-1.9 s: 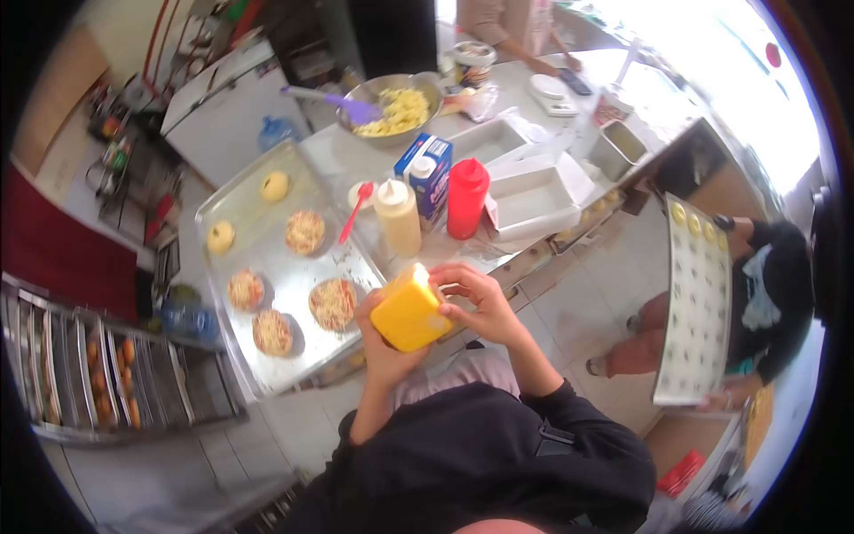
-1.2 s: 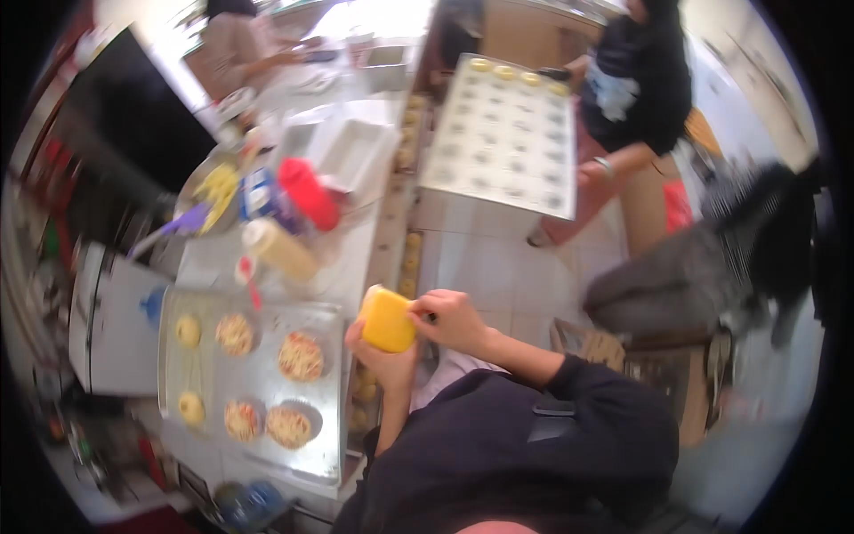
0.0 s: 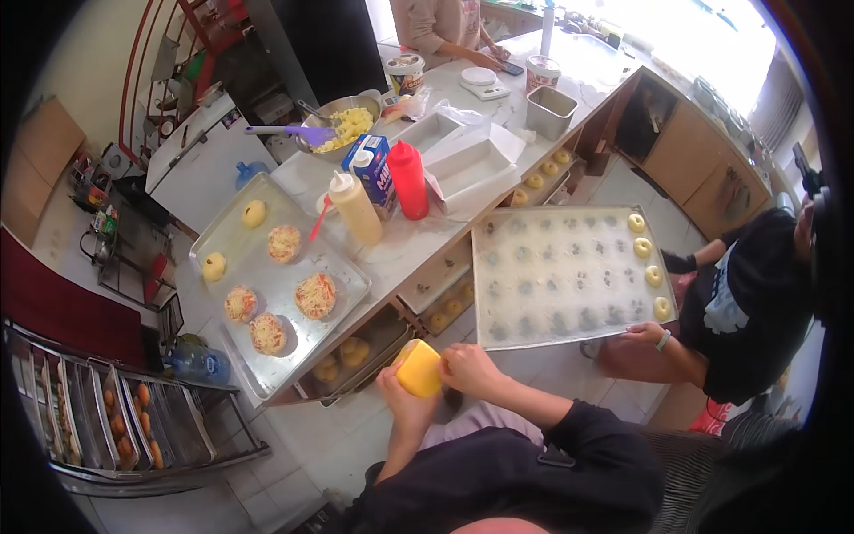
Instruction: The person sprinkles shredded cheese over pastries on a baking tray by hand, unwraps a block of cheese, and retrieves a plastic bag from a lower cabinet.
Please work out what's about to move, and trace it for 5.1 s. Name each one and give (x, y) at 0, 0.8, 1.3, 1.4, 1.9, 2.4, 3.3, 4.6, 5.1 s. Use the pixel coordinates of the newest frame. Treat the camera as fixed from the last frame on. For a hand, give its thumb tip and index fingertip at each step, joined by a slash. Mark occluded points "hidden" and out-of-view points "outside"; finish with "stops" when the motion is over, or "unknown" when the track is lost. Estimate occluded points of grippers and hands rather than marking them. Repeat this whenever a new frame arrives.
yellow cheese block: (419, 368) (291, 437) (263, 462) (254, 465) (256, 463) (284, 457) (425, 388) (395, 240) (401, 236)
clear plastic wrap: (420, 368) (294, 438) (265, 463) (256, 466) (257, 463) (287, 458) (431, 389) (399, 243) (405, 239)
left hand: (435, 380)/(402, 363) (312, 457)/(276, 419) (285, 480)/(249, 445) (278, 483)/(240, 450) (282, 481)/(238, 456) (307, 476)/(262, 448) (442, 418)/(424, 397) (400, 250)/(390, 245) (400, 240)/(396, 238)
right hand: (445, 368)/(447, 365) (322, 462)/(307, 445) (281, 482)/(278, 475) (275, 485)/(270, 480) (281, 475)/(270, 474) (302, 485)/(294, 480) (432, 398)/(443, 363) (411, 256)/(407, 233) (417, 246)/(409, 225)

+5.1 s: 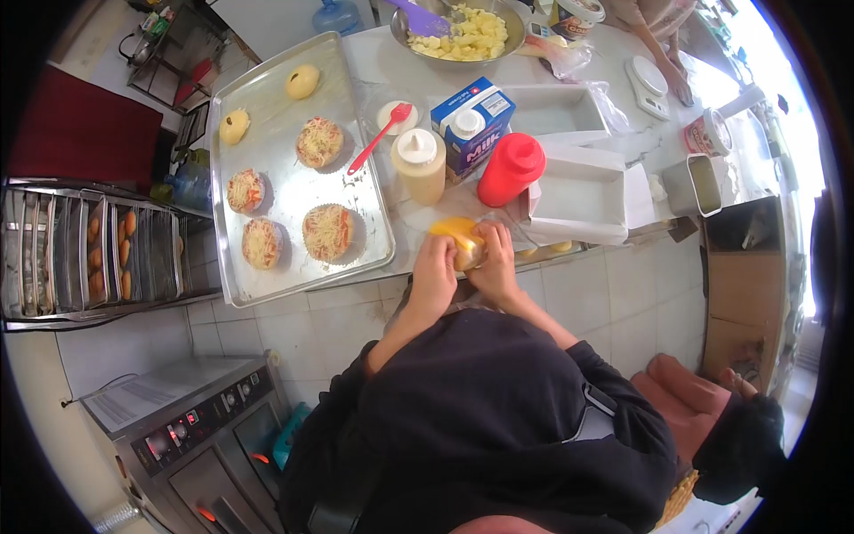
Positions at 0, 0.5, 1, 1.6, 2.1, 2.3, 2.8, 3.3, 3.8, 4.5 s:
yellow cheese block: (458, 240) (452, 243) (452, 243) (452, 244) (452, 253) (478, 256) (488, 246) (485, 251) (492, 278) (601, 287)
clear plastic wrap: (460, 247) (449, 243) (449, 247) (449, 247) (451, 255) (478, 256) (488, 246) (485, 251) (496, 277) (599, 286)
left hand: (454, 249)/(451, 245) (434, 246)/(426, 241) (435, 255)/(430, 249) (433, 257)/(428, 253) (445, 260)/(441, 254) (467, 262)/(464, 259) (486, 272)/(486, 231) (486, 262)/(487, 232) (487, 313)/(478, 254) (577, 308)/(621, 284)
right hand: (469, 257)/(475, 232) (461, 259)/(461, 229) (455, 258)/(458, 236) (462, 252)/(467, 238) (461, 262)/(465, 241) (481, 259)/(487, 242) (493, 264)/(503, 245) (486, 264)/(497, 230) (489, 304)/(508, 257) (579, 305)/(629, 252)

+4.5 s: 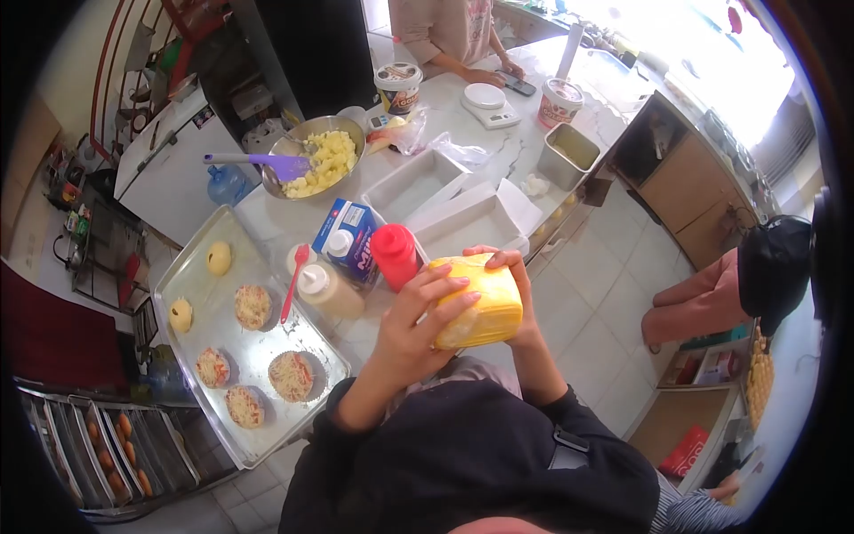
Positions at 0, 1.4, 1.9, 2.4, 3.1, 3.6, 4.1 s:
yellow cheese block: (476, 302) (402, 309) (398, 315) (396, 312) (393, 319) (386, 321) (420, 310)
clear plastic wrap: (474, 302) (396, 319) (395, 320) (379, 334) stops
left hand: (471, 328)/(476, 290) (375, 311)/(378, 310) (411, 331)/(384, 309) (370, 330)/(376, 316) (361, 336)/(372, 333) (368, 329)/(378, 335) (367, 335)/(353, 340)
right hand: (473, 325)/(488, 260) (406, 326)/(405, 312) (409, 324)/(410, 319) (389, 351)/(392, 345) (400, 342)/(400, 326) (390, 344)/(391, 295) (438, 296)/(410, 299)

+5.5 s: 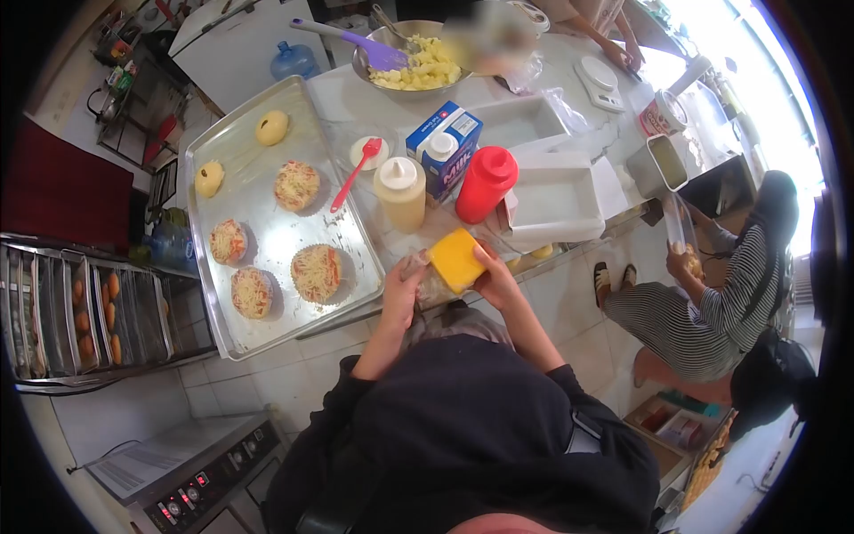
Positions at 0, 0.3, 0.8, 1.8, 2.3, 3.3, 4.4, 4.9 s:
yellow cheese block: (456, 259) (485, 260) (468, 263) (485, 244) (504, 260) (439, 260) stops
clear plastic wrap: (424, 278) (425, 265) (456, 290) (425, 262) (423, 271) (426, 282) (410, 277) (409, 279)
left hand: (422, 261)/(425, 254) (391, 253)/(404, 251) (442, 265)/(468, 255) (389, 252)/(401, 259) (424, 281)/(422, 270) (414, 257)/(422, 256) (394, 264)/(396, 268) (395, 263)/(397, 266)
right hand: (481, 242)/(462, 239) (509, 246)/(481, 239) (495, 242)/(465, 238) (524, 237)/(487, 227) (530, 239)/(486, 232) (455, 252)/(447, 230) (429, 240)/(427, 235) (445, 250)/(445, 243)

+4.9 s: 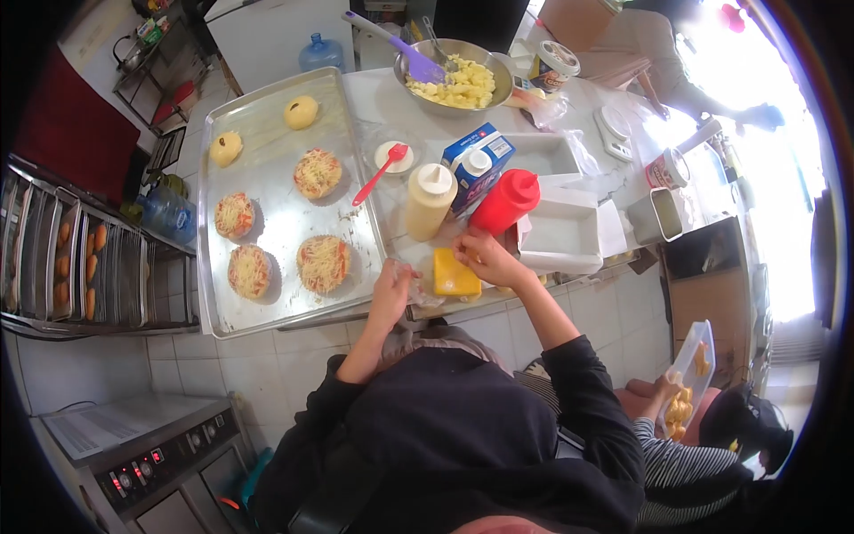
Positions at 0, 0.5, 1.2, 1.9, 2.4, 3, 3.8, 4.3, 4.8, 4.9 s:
yellow cheese block: (455, 272) (455, 271) (458, 270) (464, 263) (469, 265) (483, 274) (464, 275) stops
clear plastic wrap: (418, 284) (419, 285) (424, 286) (438, 289) (435, 268) (461, 276) (444, 275) stops
left hand: (407, 266)/(408, 270) (410, 265)/(410, 266) (421, 272)/(426, 271) (434, 266)/(435, 261) (450, 284)/(428, 245) (473, 306)/(460, 246) (467, 299)/(453, 248) stops
right hand: (458, 261)/(459, 255) (460, 293)/(466, 282) (466, 305)/(469, 302) (462, 287)/(487, 249) (463, 289)/(475, 240) (478, 304)/(492, 248) (479, 298)/(478, 278) stops

